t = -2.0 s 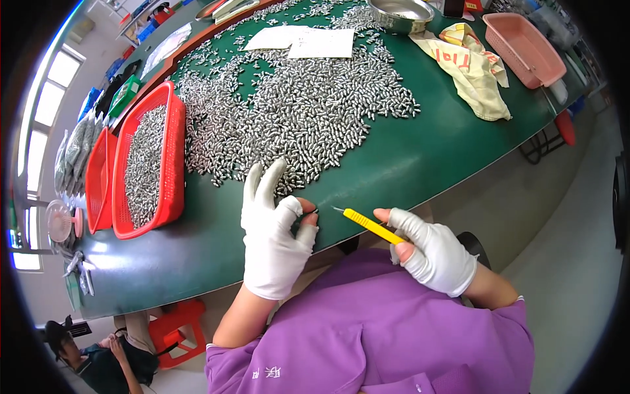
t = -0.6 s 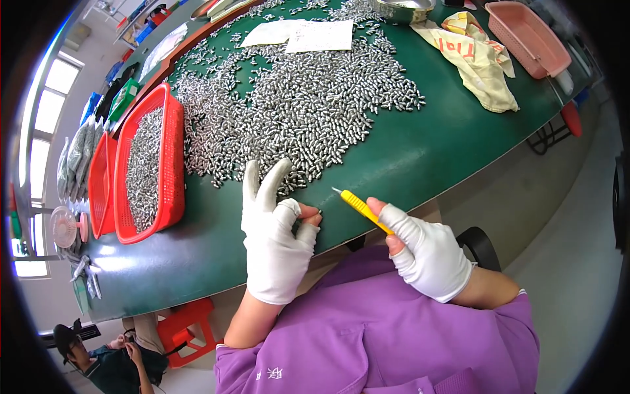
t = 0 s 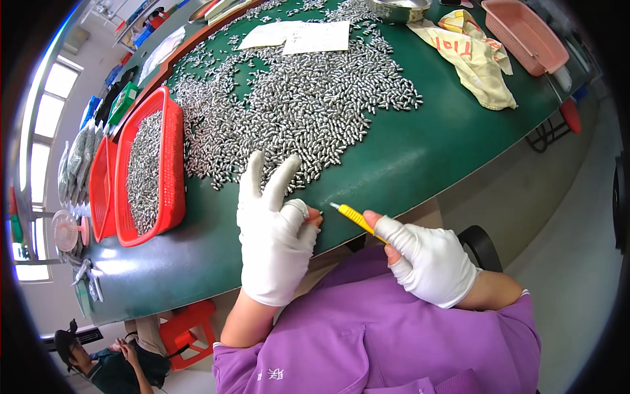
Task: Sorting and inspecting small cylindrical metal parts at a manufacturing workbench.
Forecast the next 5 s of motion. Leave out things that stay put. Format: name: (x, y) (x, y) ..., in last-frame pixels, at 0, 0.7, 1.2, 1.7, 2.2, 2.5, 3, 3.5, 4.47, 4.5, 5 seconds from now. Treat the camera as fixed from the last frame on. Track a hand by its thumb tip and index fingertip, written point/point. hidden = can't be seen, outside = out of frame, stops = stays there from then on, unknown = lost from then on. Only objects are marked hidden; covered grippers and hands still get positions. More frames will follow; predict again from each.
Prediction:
yellow utility knife: (364, 224) (355, 229) (351, 229) (349, 223) (441, 77) (447, 85) stops
left hand: (304, 220)/(300, 221) (303, 220)/(300, 220) (305, 221)/(300, 222) (306, 218)/(300, 217) (295, 159)/(286, 156) (242, 107)/(252, 116) (230, 106)/(247, 110) (234, 107)/(249, 114) (241, 105)/(257, 112) stops
right hand: (389, 246)/(374, 212) (385, 257)/(366, 220) (382, 261)/(362, 221) (383, 251)/(360, 218) (447, 93)/(444, 80) (296, 97)/(283, 79) (258, 112)/(252, 99) (262, 111)/(255, 100) (260, 111)/(255, 99) (260, 111)/(256, 100) (258, 114)/(250, 101)

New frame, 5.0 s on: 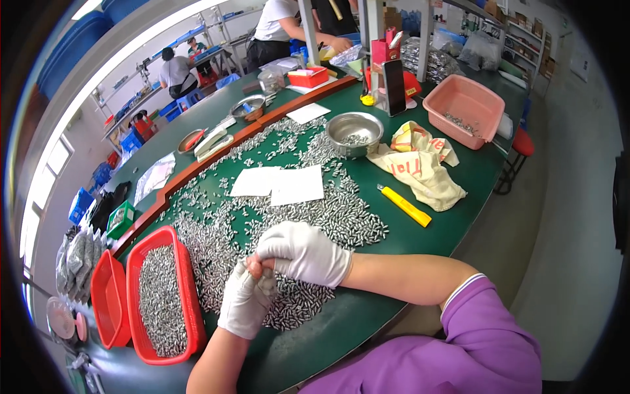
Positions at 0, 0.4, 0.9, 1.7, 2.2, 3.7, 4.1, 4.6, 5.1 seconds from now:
left hand: (254, 261)/(261, 260) (251, 253)/(265, 256) (257, 255)/(269, 255) (278, 253)/(276, 248) (271, 272)/(272, 266) (314, 263)/(311, 257) (366, 328)/(367, 327) (344, 331)/(353, 332) (321, 320)/(331, 319)
right hand: (267, 265)/(260, 255) (272, 259)/(266, 252) (276, 255)/(269, 249) (293, 247)/(297, 242) (292, 239)/(294, 235) (300, 238)/(295, 225) (292, 244)/(296, 239) (285, 264)/(276, 262) (281, 280)/(275, 272)

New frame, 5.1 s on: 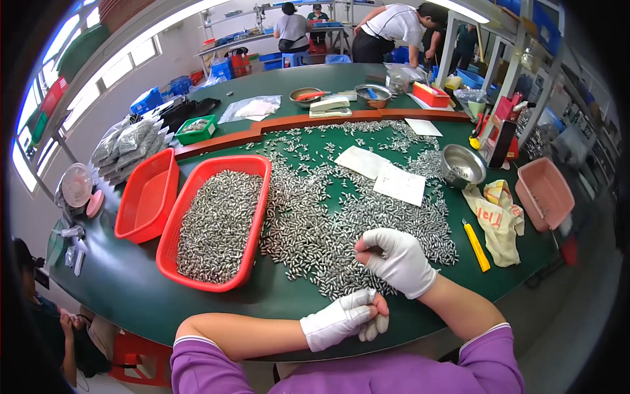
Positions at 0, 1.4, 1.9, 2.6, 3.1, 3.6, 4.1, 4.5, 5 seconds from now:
left hand: (379, 309)/(383, 312) (364, 272)/(360, 267) (360, 270)/(356, 267) (356, 260)/(358, 263) (356, 259)/(356, 261) (352, 259)/(354, 260) (336, 255)/(336, 252) (346, 266)/(343, 268) (362, 271)/(360, 277)
right hand: (359, 258)/(358, 248) (366, 279)/(359, 264) (366, 274)/(365, 264) (370, 260)/(372, 250) (368, 266)/(366, 256) (368, 266)/(368, 255) (357, 263)/(357, 248) (359, 257)/(360, 241) (371, 249)/(373, 242)

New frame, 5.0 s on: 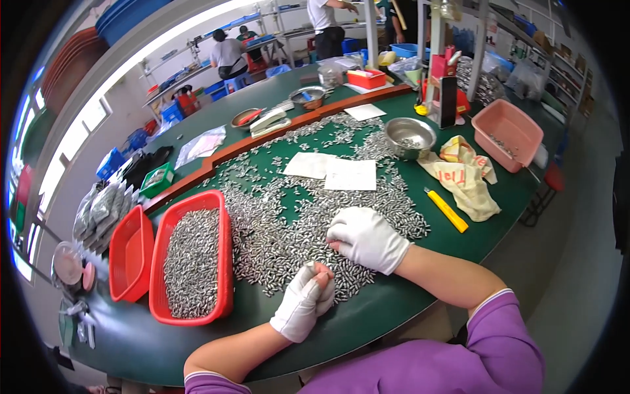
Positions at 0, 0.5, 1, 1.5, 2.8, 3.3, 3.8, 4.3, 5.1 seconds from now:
yellow utility knife: (447, 211) (447, 211) (447, 211) (447, 211) (447, 211) (447, 211) (447, 211) (447, 211) (394, 329)
small cylindrical metal part: hidden hidden hidden hidden hidden hidden (324, 264) (359, 321) (353, 317)
left hand: (325, 272)/(327, 277) (332, 261)/(337, 268) (331, 261)/(333, 268) (320, 267)/(324, 271) (317, 268)/(322, 266) (319, 268)/(324, 268) (318, 265)/(323, 266) (352, 324)/(351, 319) (348, 319)/(348, 313)
right hand: (333, 247)/(333, 240) (339, 269)/(337, 259) (336, 266)/(335, 257) (330, 270)/(324, 261) (342, 244)/(341, 239) (332, 268)/(329, 260) (333, 257)/(331, 250) (441, 185)/(444, 174) (401, 346)/(393, 314)

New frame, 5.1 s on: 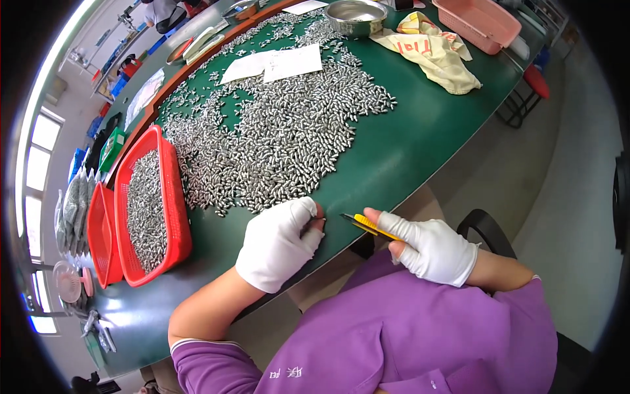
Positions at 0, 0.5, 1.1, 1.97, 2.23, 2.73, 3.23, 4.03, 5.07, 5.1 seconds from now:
yellow utility knife: (378, 229) (345, 226) (338, 222) (381, 77) stops
small cylindrical metal part: hidden hidden hidden hidden hidden (260, 137) (256, 155) (254, 152) hidden hidden
left hand: (318, 223)/(316, 214) (317, 228)/(307, 227) (316, 227)/(307, 227) (225, 155)/(246, 169) (239, 157)/(247, 164) (243, 163)/(244, 158) (247, 156)/(256, 156) (242, 156)/(256, 159) (249, 160)/(253, 154) (249, 160)/(253, 154)
right hand: (390, 249)/(373, 208) (385, 256)/(351, 218) (380, 255)/(350, 215) (309, 161)/(305, 151) (296, 173)/(297, 164) (263, 139)/(260, 136) (264, 158)/(257, 148) (266, 151)/(257, 141) (274, 141)/(274, 132) (272, 143)/(272, 133)

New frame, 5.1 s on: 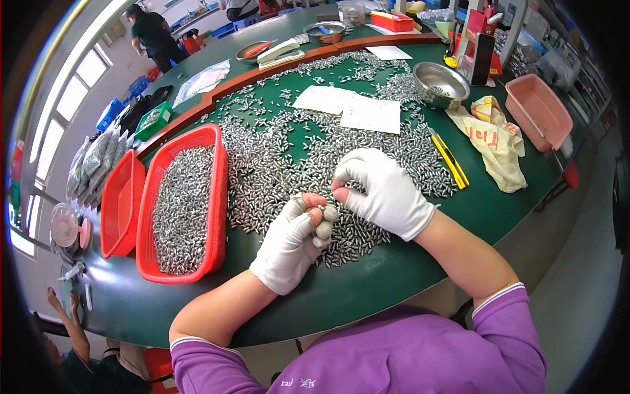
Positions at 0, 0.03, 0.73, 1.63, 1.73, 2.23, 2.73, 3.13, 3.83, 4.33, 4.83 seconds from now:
left hand: (318, 208)/(320, 200) (318, 208)/(320, 201) (321, 207)/(326, 212) (313, 204)/(321, 202) (311, 204)/(319, 202) (311, 205)/(320, 204) stops
right hand: (341, 193)/(344, 184) (340, 196)/(343, 186) (334, 209)/(331, 194) (352, 199)/(350, 190) (351, 201)/(349, 193) (346, 199)/(345, 191) (344, 201)/(342, 193) (334, 209)/(334, 199) (335, 208)/(327, 197) (343, 212)/(340, 202) (337, 203)/(338, 194)

